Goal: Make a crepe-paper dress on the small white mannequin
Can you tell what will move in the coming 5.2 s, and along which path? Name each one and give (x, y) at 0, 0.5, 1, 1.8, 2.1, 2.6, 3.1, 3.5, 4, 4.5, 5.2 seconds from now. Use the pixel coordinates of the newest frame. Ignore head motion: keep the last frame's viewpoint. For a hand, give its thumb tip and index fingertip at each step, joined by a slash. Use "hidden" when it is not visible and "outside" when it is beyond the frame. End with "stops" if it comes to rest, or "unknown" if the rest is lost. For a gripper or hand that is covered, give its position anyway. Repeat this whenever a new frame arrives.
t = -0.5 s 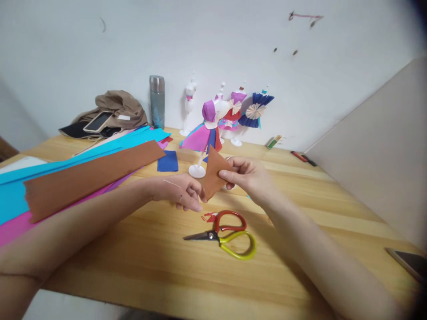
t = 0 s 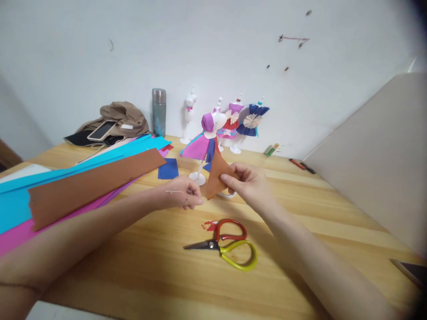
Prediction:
small folded brown crepe-paper piece: (217, 173) (208, 189) (209, 218) (211, 196) (211, 195) (205, 206) (213, 200) (212, 200) (189, 158) (180, 153) (171, 159)
left hand: (205, 205)/(197, 204) (212, 186)/(208, 190) (212, 215)/(210, 216) (216, 197)/(212, 199) (214, 198)/(214, 201) (214, 196)/(213, 208) (215, 196)/(202, 201) (214, 191)/(206, 194) (191, 155)/(183, 156) (180, 147)/(173, 152) (172, 155)/(164, 158)
right hand: (217, 178)/(224, 181) (213, 181)/(219, 193) (211, 201)/(204, 192) (212, 182)/(221, 183) (218, 174)/(217, 178) (214, 191)/(215, 190) (212, 186)/(222, 190) (211, 183)/(219, 190) (229, 149)/(228, 146) (208, 105)/(211, 110) (203, 104)/(214, 112)

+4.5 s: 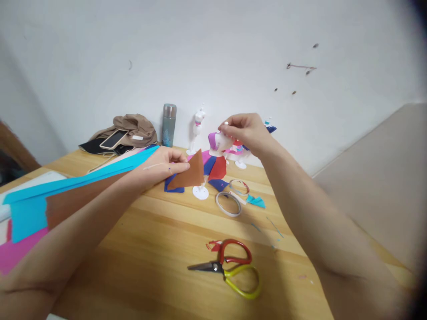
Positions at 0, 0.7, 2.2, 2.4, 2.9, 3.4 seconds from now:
small folded brown crepe-paper piece: (191, 173) (181, 178) (218, 183) (216, 183) (216, 175) (216, 173)
left hand: (191, 168)/(184, 172) (182, 174)/(175, 176) (216, 175)/(215, 180) (215, 174)/(213, 179) (199, 153)/(195, 160) (194, 149)/(193, 157)
right hand: (219, 129)/(222, 133) (215, 128)/(225, 135) (230, 156)/(227, 163) (219, 167)/(226, 173) (220, 163)/(226, 169) (222, 162)/(228, 168)

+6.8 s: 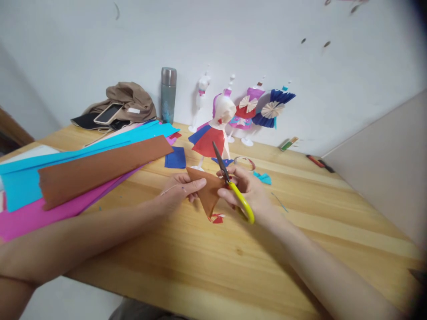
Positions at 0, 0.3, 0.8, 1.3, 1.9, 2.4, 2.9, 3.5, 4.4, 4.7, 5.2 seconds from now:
small folded brown crepe-paper piece: (207, 189) (204, 189) (196, 188) (199, 190) (206, 192) (179, 159) (182, 164) stops
scissors with red and yellow handles: (229, 181) (239, 184) (232, 200) (234, 184) (229, 192) (222, 197) (216, 200) stops
left hand: (208, 181)/(204, 191) (206, 181)/(202, 191) (202, 181)/(199, 188) (204, 183)/(201, 191) (217, 204)/(218, 198) (193, 160)/(192, 163) (195, 166)/(196, 168) (193, 166)/(195, 166) (187, 160)/(190, 163) (190, 162)/(194, 167) (188, 164)/(193, 167)
right hand: (213, 192)/(224, 181) (223, 199)/(233, 183) (233, 199)/(224, 192) (223, 190)/(228, 182) (209, 199)/(224, 192) (207, 205)/(209, 201) (202, 208)/(205, 205) (201, 206)/(206, 206) (201, 200)/(205, 208) (204, 199)/(202, 201) (204, 200)/(203, 201)

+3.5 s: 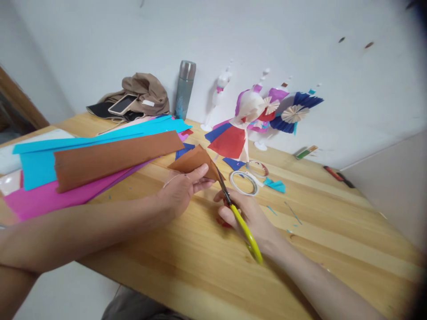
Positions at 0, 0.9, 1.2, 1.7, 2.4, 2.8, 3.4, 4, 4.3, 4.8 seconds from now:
small folded brown crepe-paper piece: (196, 161) (197, 161) (197, 162) (197, 162) (203, 168) (202, 169) (201, 168) (205, 173) stops
left hand: (209, 164)/(211, 164) (203, 157)/(205, 160) (206, 159)/(209, 164) (204, 161)/(208, 165) (209, 167)/(213, 174) (210, 167)/(211, 173) (212, 166)/(210, 175) (212, 174)/(216, 176) stops
right hand: (213, 206)/(216, 207) (214, 200)/(216, 208) (219, 199)/(214, 201) (219, 201)/(214, 201) (217, 203)/(214, 201) (215, 201)/(214, 203) (215, 197)/(217, 209) (217, 199)/(207, 197) (215, 199)/(211, 202) (214, 197)/(210, 201)

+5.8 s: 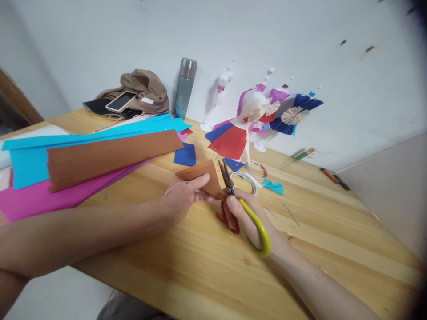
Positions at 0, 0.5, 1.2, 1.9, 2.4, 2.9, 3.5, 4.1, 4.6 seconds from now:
small folded brown crepe-paper piece: (204, 176) (198, 170) (209, 191) (212, 198) (219, 196) (220, 196) (221, 198) (222, 200) (221, 197)
scissors with red and yellow handles: (234, 196) (240, 198) (252, 203) (250, 196) (252, 199) (253, 202) stops
left hand: (213, 174)/(216, 177) (206, 167)/(208, 167) (219, 196)/(221, 190) (226, 207)/(236, 201) (222, 187)/(208, 202) stops
right hand: (226, 195)/(226, 213) (232, 202)/(236, 216) (223, 201)/(229, 202) (220, 202)/(231, 195) unknown

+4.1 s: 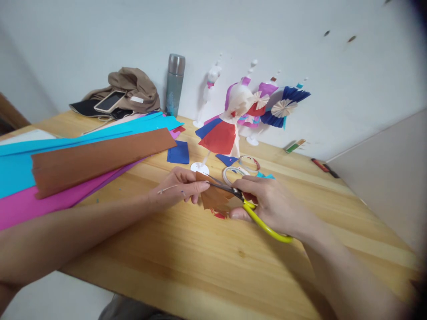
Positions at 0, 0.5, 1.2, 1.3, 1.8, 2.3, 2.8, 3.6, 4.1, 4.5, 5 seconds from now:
left hand: (213, 186)/(197, 202) (214, 184)/(197, 200) (211, 184)/(198, 201) (212, 186)/(198, 201) (211, 185)/(202, 200) (211, 185)/(197, 200) (212, 189)/(198, 201) (213, 192)/(209, 201) (214, 194)/(213, 200) (213, 191)/(203, 204) (213, 193)/(215, 198)

